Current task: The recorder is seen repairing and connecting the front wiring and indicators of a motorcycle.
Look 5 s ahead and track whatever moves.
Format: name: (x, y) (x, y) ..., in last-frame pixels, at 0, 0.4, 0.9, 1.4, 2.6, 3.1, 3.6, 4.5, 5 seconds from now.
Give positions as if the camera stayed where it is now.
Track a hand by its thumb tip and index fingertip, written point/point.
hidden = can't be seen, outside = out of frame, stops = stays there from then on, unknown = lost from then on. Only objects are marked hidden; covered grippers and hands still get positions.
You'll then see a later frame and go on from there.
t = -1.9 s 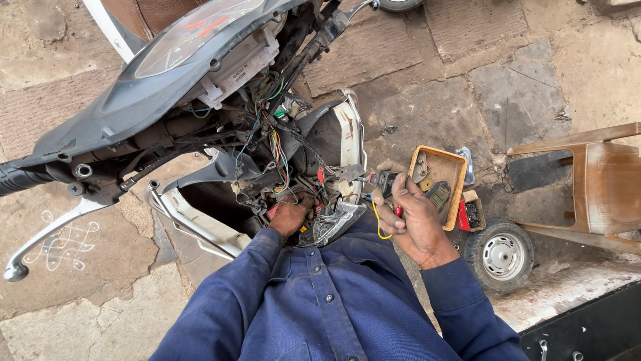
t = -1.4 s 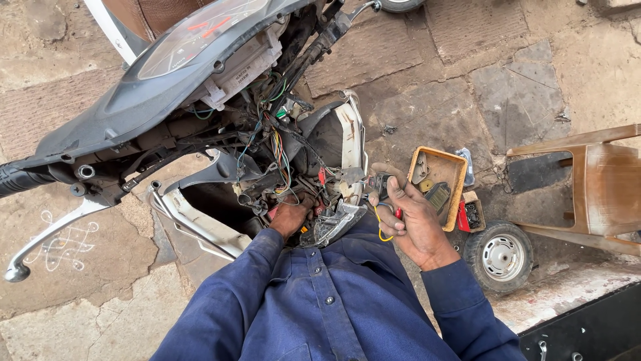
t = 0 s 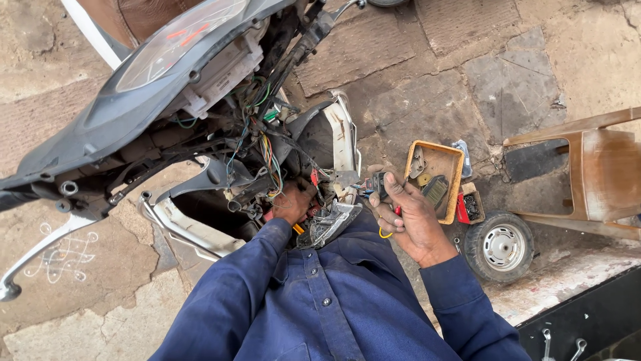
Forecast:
black switch with wired connector: (379, 183) (373, 185) (386, 192) (387, 190) (378, 193) (360, 198) hidden hidden hidden
yellow test wire with red clip: (384, 230) (384, 227) (396, 235) (400, 234) (404, 236) (408, 226) (326, 178) (336, 186) (322, 172)
left hand: (313, 188)/(308, 191) (305, 200)/(305, 197) (309, 192)/(308, 201) (292, 190)/(304, 199) (314, 202)/(309, 201) (315, 212)/(314, 199) (228, 203)/(232, 201) (235, 170)/(228, 154) (248, 171)/(243, 159)
right hand: (393, 176)/(371, 170) (389, 174)/(381, 190) (402, 193)/(382, 180) (407, 184)/(384, 175) (396, 194)/(381, 195) (400, 193)/(397, 190) (320, 161)/(324, 166) (330, 164)/(331, 162) (368, 154)/(368, 155)

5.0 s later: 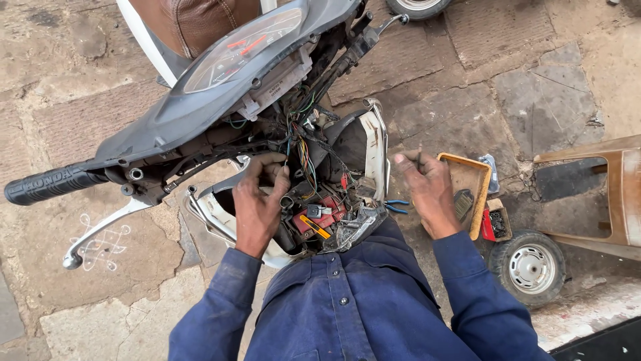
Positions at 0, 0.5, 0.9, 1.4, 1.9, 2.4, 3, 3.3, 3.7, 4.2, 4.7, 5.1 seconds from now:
black switch with wired connector: hidden hidden hidden hidden hidden hidden (352, 249) (356, 265) (356, 265) (372, 259) (420, 208) (431, 197)
yellow test wire with red clip: (352, 176) (339, 162) (328, 151) (360, 174) (390, 192) (370, 183) (386, 217) (384, 217) (383, 215) (402, 262) (418, 236) (412, 239)
clear indicator lamp: (359, 229) (359, 229) (359, 229) (359, 229) (359, 229) (359, 229) hidden hidden hidden hidden (360, 225) (365, 216)
left hand: (286, 171)/(281, 161) (278, 139)/(279, 143) (276, 137)/(272, 140) (277, 138)/(272, 138) (280, 143)/(272, 138) (277, 157)/(268, 144) (353, 211)/(357, 198) (337, 212)/(355, 191) (328, 218)/(351, 187) (343, 205)/(350, 180) (360, 249)/(348, 201) (353, 231)/(349, 204)
right hand: (396, 161)/(396, 162) (303, 141)/(320, 119) (310, 127)/(320, 116) (340, 153)/(341, 150) (366, 160)/(361, 155) (355, 188)/(361, 177) (362, 194)/(356, 194) (364, 189)/(360, 188) (363, 186)/(362, 183) (379, 253)/(385, 239) (423, 221)/(409, 198) (453, 201)/(428, 188)

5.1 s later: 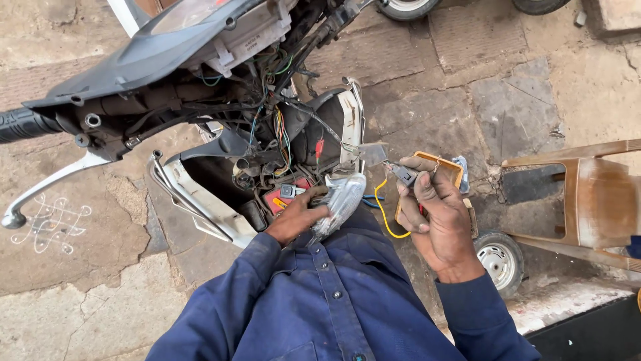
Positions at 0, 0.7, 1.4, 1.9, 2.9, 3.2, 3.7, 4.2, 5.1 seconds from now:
black switch with wired connector: (406, 175) (361, 203) (392, 182) (401, 176) (402, 175) (400, 184) (390, 187) (391, 192) (384, 204)
yellow test wire with red clip: (385, 215) (355, 243) (371, 222) (380, 214) (375, 221) (371, 224) (372, 228) (372, 234) (371, 244)
clear indicator lamp: (342, 204) (328, 225) (331, 220) (333, 215) (333, 216) (332, 217) (331, 217) (332, 217) (331, 222)
left hand: (328, 214)/(326, 189) (323, 205)/(333, 208) (321, 207)/(337, 210) (320, 205)/(334, 211) (318, 204)/(329, 211) (320, 204)/(330, 211) (317, 203)/(330, 210) (318, 205)/(330, 211) (317, 208)/(327, 207)
right hand: (427, 176)/(404, 165) (384, 204)/(349, 183) (414, 165)/(381, 176) (418, 166)/(388, 155) (417, 180)/(399, 153) (415, 178)/(392, 171) (407, 185)/(384, 165) (407, 196)/(384, 171) (400, 207)/(376, 185)

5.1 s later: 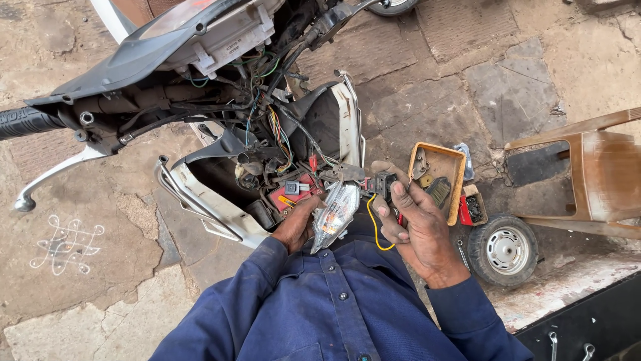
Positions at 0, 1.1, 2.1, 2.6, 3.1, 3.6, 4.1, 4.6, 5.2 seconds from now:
black switch with wired connector: (384, 186) (383, 196) (402, 163) (398, 178) (397, 171) hidden hidden hidden hidden
yellow test wire with red clip: (375, 226) (380, 237) (397, 205) (400, 215) (402, 208) (423, 86) outside hidden hidden
clear indicator lamp: (335, 215) (326, 207) (330, 201) stops
scooter handlebar with speedometer: (185, 28) (185, 28) (218, 11) (203, 6) (205, 16) (208, 5) (227, 23) (230, 12) (235, 17)
left hand: (320, 202)/(331, 200) (329, 214)/(308, 193) (79, 138)/(101, 112) (40, 149)/(100, 110) (36, 138)/(91, 121) (40, 127)/(110, 102) (23, 147)/(103, 101) (30, 134)/(81, 112) (39, 139)/(127, 113)
right hand: (399, 185)/(374, 168) (401, 194)/(376, 179) (415, 160)/(398, 165) (413, 169)/(395, 172) (411, 165)/(400, 173) (401, 128)/(415, 122) outside outside outside

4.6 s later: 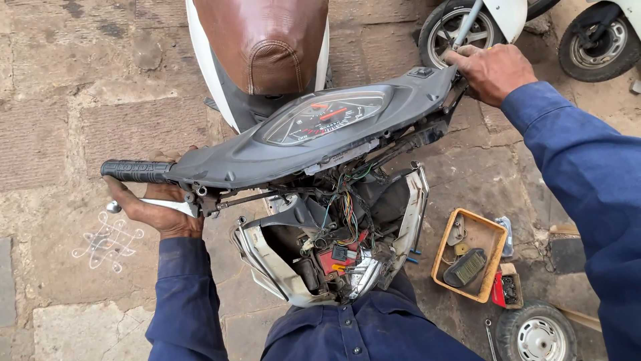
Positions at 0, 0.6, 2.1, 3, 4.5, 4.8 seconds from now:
yellow test wire with red clip: hidden hidden (473, 78) (460, 67) hidden hidden
scooter handlebar with speedometer: (325, 124) (332, 122) (327, 118) (324, 102) (327, 132) (319, 128)
left hand: (104, 186)/(147, 157) (110, 189)/(190, 165) (157, 187)/(189, 164) (157, 203)/(194, 173) (175, 195)/(159, 173) (160, 195)/(145, 178)
right hand: (470, 69)/(452, 57) (469, 65)/(454, 52) (414, 52)/(416, 61) (381, 55)/(401, 55) (189, 170)/(230, 167) (179, 165)/(222, 160)

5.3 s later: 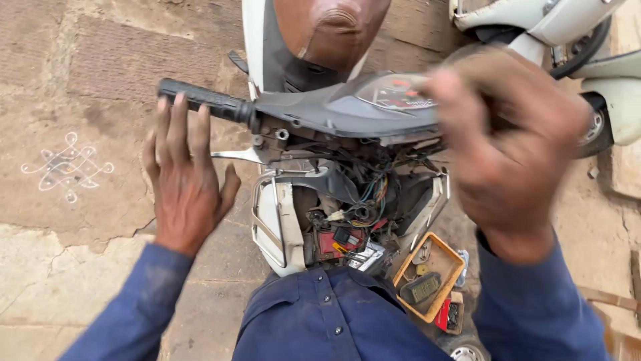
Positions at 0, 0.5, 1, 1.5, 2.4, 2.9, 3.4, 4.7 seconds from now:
left hand: (230, 166)/(211, 117) (417, 218)/(420, 213) (372, 213)/(373, 197) (359, 213)/(363, 205) (348, 204)/(352, 194) (378, 211)/(381, 203) (378, 206)/(375, 205) (415, 226)/(414, 222)
right hand: (445, 84)/(432, 94) (392, 277)/(393, 276) (399, 267)/(395, 262) (397, 266)/(393, 262) (397, 262)/(393, 262) (391, 264)/(389, 263) (389, 270)/(387, 271) (433, 266)/(430, 262)

